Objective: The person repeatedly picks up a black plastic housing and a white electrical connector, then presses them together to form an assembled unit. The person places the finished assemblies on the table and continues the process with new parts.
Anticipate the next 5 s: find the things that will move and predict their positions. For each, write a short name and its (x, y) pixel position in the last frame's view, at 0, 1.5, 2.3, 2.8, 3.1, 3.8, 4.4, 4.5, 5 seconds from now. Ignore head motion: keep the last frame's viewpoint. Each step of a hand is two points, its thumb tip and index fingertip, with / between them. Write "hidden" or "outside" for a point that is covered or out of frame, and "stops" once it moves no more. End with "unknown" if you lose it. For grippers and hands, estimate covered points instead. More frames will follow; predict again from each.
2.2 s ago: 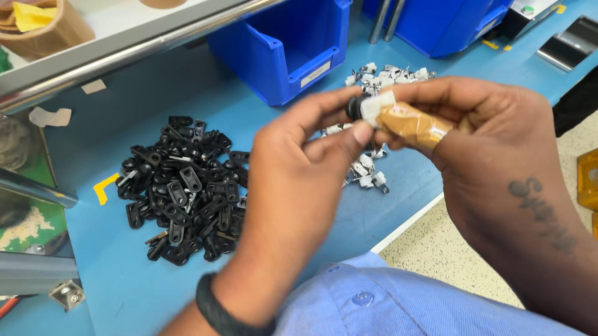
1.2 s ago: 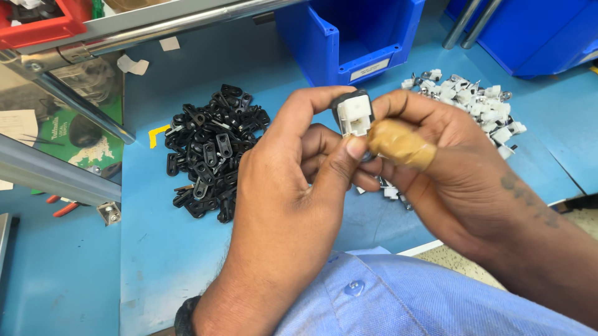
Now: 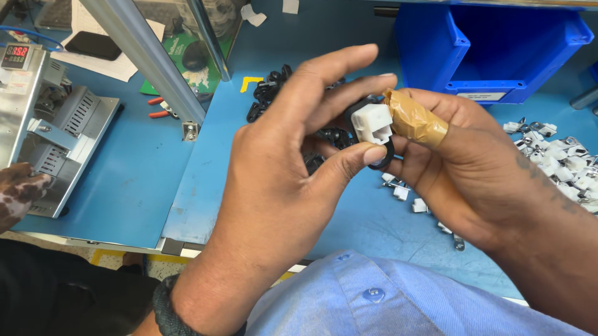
black plastic housing: (363, 121) (405, 113) (379, 113) (331, 79) (326, 134) (223, 148) (150, 157) stops
white electrical connector: (373, 123) (428, 111) (372, 146) (331, 103) (327, 127) (221, 141) (143, 151) stops
black plastic housing: hidden hidden hidden hidden hidden hidden hidden (397, 129) (408, 161)
white electrical connector: hidden hidden hidden hidden hidden (448, 217) (457, 231) (469, 216) (430, 150)
left hand: (378, 152)/(362, 50) (470, 98)/(433, 67) (352, 108)/(374, 106) (259, 79)/(279, 68) (260, 126)/(273, 123) (179, 143)/(166, 138) (396, 142)/(390, 125) (405, 139)/(399, 127) (420, 149)/(418, 133)
right hand: (400, 106)/(369, 110) (491, 130)/(464, 105) (394, 121)/(386, 129) (309, 96)/(305, 84) (289, 140)/(279, 103) (462, 214)/(464, 208) (448, 239)/(455, 225) (463, 227)/(464, 215) (434, 165)/(436, 143)

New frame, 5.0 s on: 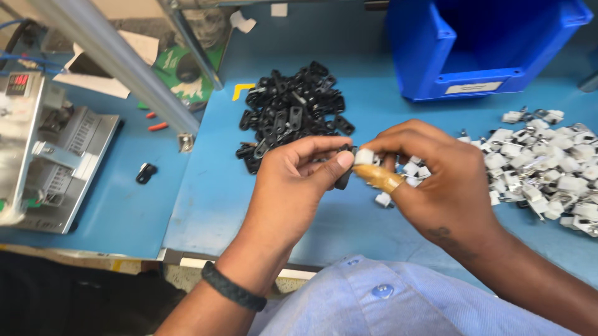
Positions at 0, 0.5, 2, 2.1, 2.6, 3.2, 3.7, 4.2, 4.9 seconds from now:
black plastic housing: (345, 170) (272, 107) (235, 110) (229, 118) (363, 124) (364, 118) (292, 155) (212, 147) (138, 140)
white electrical connector: (365, 158) (263, 86) (206, 102) (199, 108) (352, 171) (383, 158) (278, 145) (114, 153) (138, 133)
left hand: (352, 157)/(354, 141) (271, 120)/(285, 88) (250, 119)/(225, 100) (246, 120)/(212, 108) (354, 138)/(357, 123) (357, 123)/(361, 108) (269, 153)/(281, 149) (147, 161)/(131, 148) (316, 161)/(315, 152)
right hand: (371, 172)/(370, 150) (299, 100)/(297, 90) (287, 121)/(271, 104) (289, 136)/(272, 106) (388, 140)/(377, 123) (397, 126)/(384, 129) (295, 169)/(291, 134) (351, 185)/(355, 175) (377, 195)/(366, 188)

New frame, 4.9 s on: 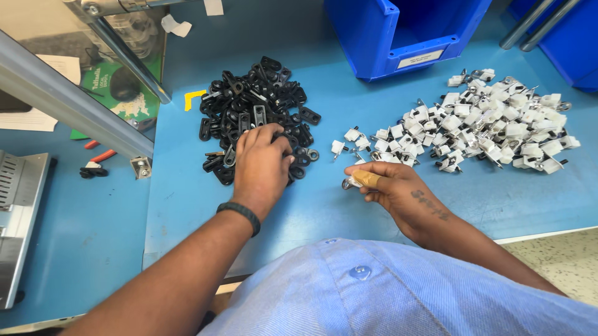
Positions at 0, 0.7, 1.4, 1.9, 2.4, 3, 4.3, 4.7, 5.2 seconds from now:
black plastic housing: hidden (340, 166) (343, 142) (318, 128) (337, 87) (347, 89) (253, 179) (240, 181) (198, 188)
white electrical connector: (355, 180) (357, 155) (363, 130) (339, 103) (348, 93) (362, 88) (260, 206) (239, 203) (186, 191)
left hand: (292, 161)/(290, 152) (347, 177)/(341, 154) (347, 162)/(346, 127) (333, 151)/(313, 88) (347, 124)/(348, 57) (357, 118)/(349, 87) (234, 180)/(229, 167) (205, 182)/(216, 158) (167, 181)/(181, 164)
right hand: (360, 180)/(347, 176) (360, 167)/(350, 147) (372, 134)/(357, 126) (350, 114)/(355, 97) (373, 108)/(370, 97) (388, 112)/(371, 105) (271, 162)/(268, 155) (266, 162)/(263, 167) (210, 211)/(194, 179)

